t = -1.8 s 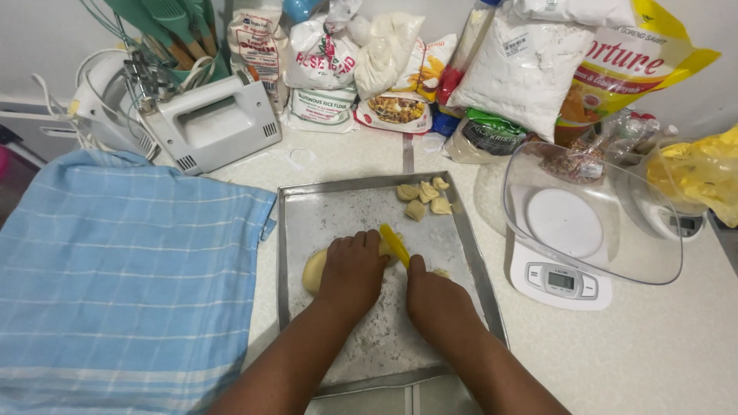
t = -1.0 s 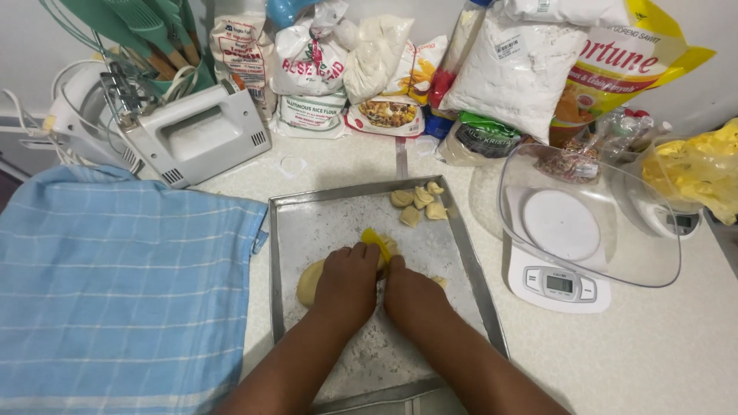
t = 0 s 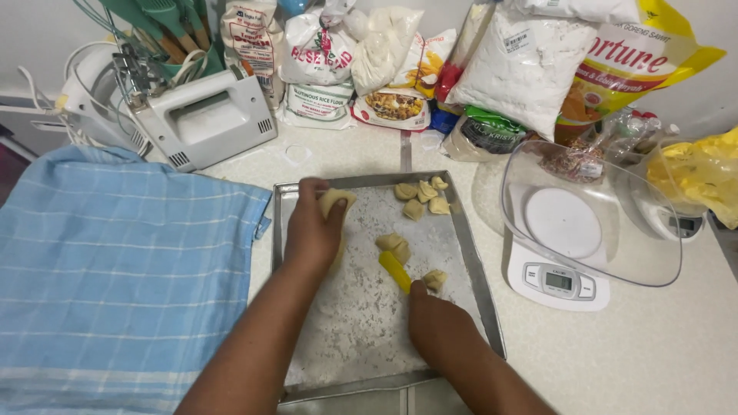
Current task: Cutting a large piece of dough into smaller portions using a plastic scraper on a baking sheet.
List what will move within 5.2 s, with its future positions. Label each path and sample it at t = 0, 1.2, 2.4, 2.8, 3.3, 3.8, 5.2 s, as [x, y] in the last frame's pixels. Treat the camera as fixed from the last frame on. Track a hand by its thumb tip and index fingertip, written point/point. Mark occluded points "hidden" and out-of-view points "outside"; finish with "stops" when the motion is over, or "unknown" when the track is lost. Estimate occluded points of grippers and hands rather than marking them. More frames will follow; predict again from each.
yellow plastic scraper: [394, 270] [464, 234] [450, 238] [441, 234] [460, 239] [453, 239] [424, 246]
large lump of dough: [336, 212] [316, 223] stops
small dough piece: [393, 246] [411, 247] [402, 254] [398, 253] [402, 256] [400, 256] [383, 233]
left hand: [342, 199]/[332, 193] [414, 254]/[411, 236] [402, 260]/[403, 246] [398, 254]/[395, 238] [409, 262]/[407, 248] [406, 264]/[403, 245] [383, 247]/[383, 222]
right hand: [419, 316]/[416, 286] [404, 257]/[413, 234] [407, 267]/[411, 246] [408, 261]/[412, 245] [411, 270]/[413, 252] [408, 269]/[412, 249] [432, 268]/[435, 246]

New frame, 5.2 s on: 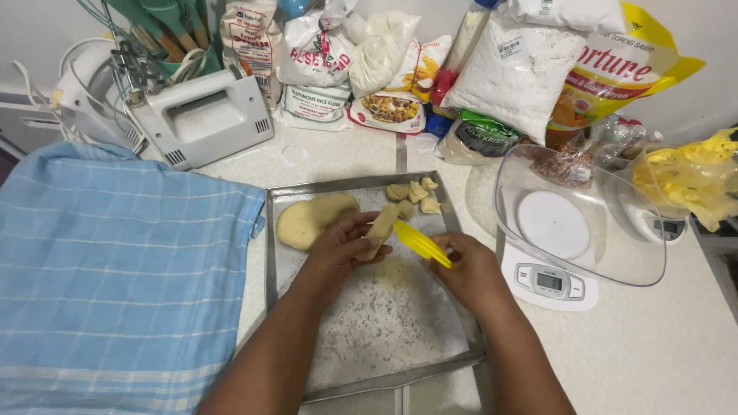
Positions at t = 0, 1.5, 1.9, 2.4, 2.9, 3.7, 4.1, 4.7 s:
yellow plastic scraper: [420, 243] [437, 243] [450, 232] [457, 238] [446, 224] [453, 213] [421, 247] [411, 257]
small dough piece: [379, 229] [398, 260] [397, 256] [391, 252] [398, 252] [410, 250] [407, 253] [414, 252]
left hand: [379, 242]/[379, 219] [393, 260]/[398, 247] [400, 255]/[403, 252] [404, 258]/[402, 250] [386, 263]/[390, 245] [394, 254]/[398, 240] [405, 258]/[397, 259] [401, 260]/[397, 261]
right hand: [428, 265]/[431, 243] [402, 275]/[400, 243] [409, 264]/[411, 249] [410, 259]/[412, 247] [417, 258]/[419, 245] [455, 237]/[461, 233] [429, 278]/[437, 270] [428, 289]/[423, 280]

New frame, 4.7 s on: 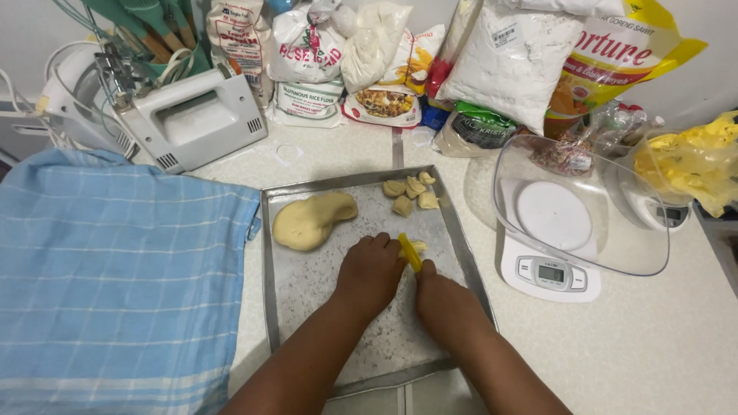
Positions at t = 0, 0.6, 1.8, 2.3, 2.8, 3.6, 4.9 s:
yellow plastic scraper: [409, 252] [400, 239] [391, 260] [388, 259] [427, 225] [415, 251] [388, 241]
small dough piece: [413, 248] [415, 244] [414, 247] [414, 247] [402, 249] [383, 252] [374, 231]
small dough piece: hidden hidden hidden [373, 256] [384, 252] [413, 289] [400, 287]
small dough piece: hidden hidden [400, 251] [400, 251] [398, 254] [395, 258] [389, 263]
left hand: [400, 256]/[396, 257] [397, 261]/[394, 255] [383, 264]/[379, 264] [378, 263]/[371, 255] [380, 237]/[382, 223] [385, 268]/[386, 251] [382, 237]/[386, 218]
right hand: [428, 285]/[423, 276] [418, 271]/[417, 268] [407, 296]/[405, 286] [403, 299]/[407, 285] [401, 252]/[414, 238] [427, 284]/[425, 278] [406, 268]/[395, 226]

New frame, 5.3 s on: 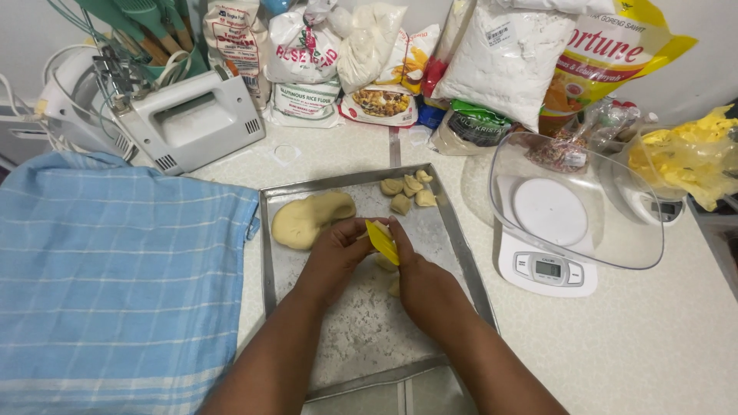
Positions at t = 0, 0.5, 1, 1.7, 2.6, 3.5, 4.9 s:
yellow plastic scraper: [382, 241] [383, 231] [436, 229] [495, 207] [597, 165] [577, 172] [417, 203]
small dough piece: [366, 236] [376, 242] [381, 236] [457, 209] [544, 212] [544, 212] [383, 229]
left hand: [384, 233]/[388, 219] [381, 236]/[389, 223] [376, 231]/[391, 216] [393, 243]/[392, 227] [383, 253]/[387, 238] [382, 252]/[387, 239] [377, 227]/[384, 217]
right hand: [406, 272]/[395, 223] [409, 263]/[397, 220] [451, 255]/[436, 226] [474, 221]/[474, 209] [598, 184]/[599, 196] [579, 190]/[584, 196] [419, 226]/[422, 203]

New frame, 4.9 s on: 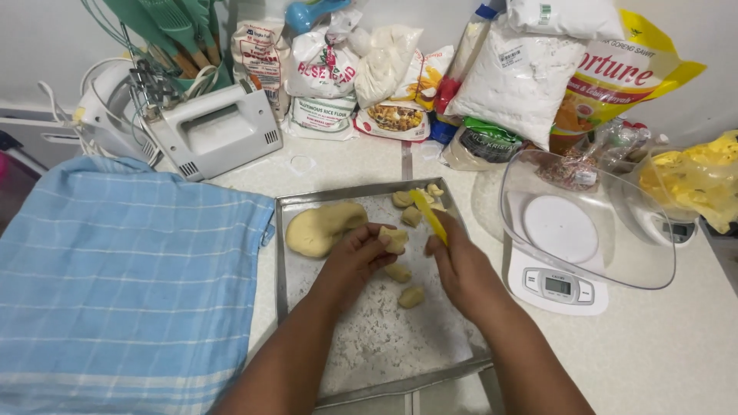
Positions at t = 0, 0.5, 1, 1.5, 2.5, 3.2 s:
yellow plastic scraper: [429, 216] [405, 245] [403, 239] [448, 254] [553, 203] [597, 185]
small dough piece: [393, 240] [394, 240] [393, 248] [393, 243] [551, 231] [553, 231]
right hand: [431, 237]/[434, 216] [421, 275]/[413, 228] [434, 273]/[419, 226] [462, 278]/[452, 255] [552, 232]/[571, 221] [597, 201]/[599, 206]

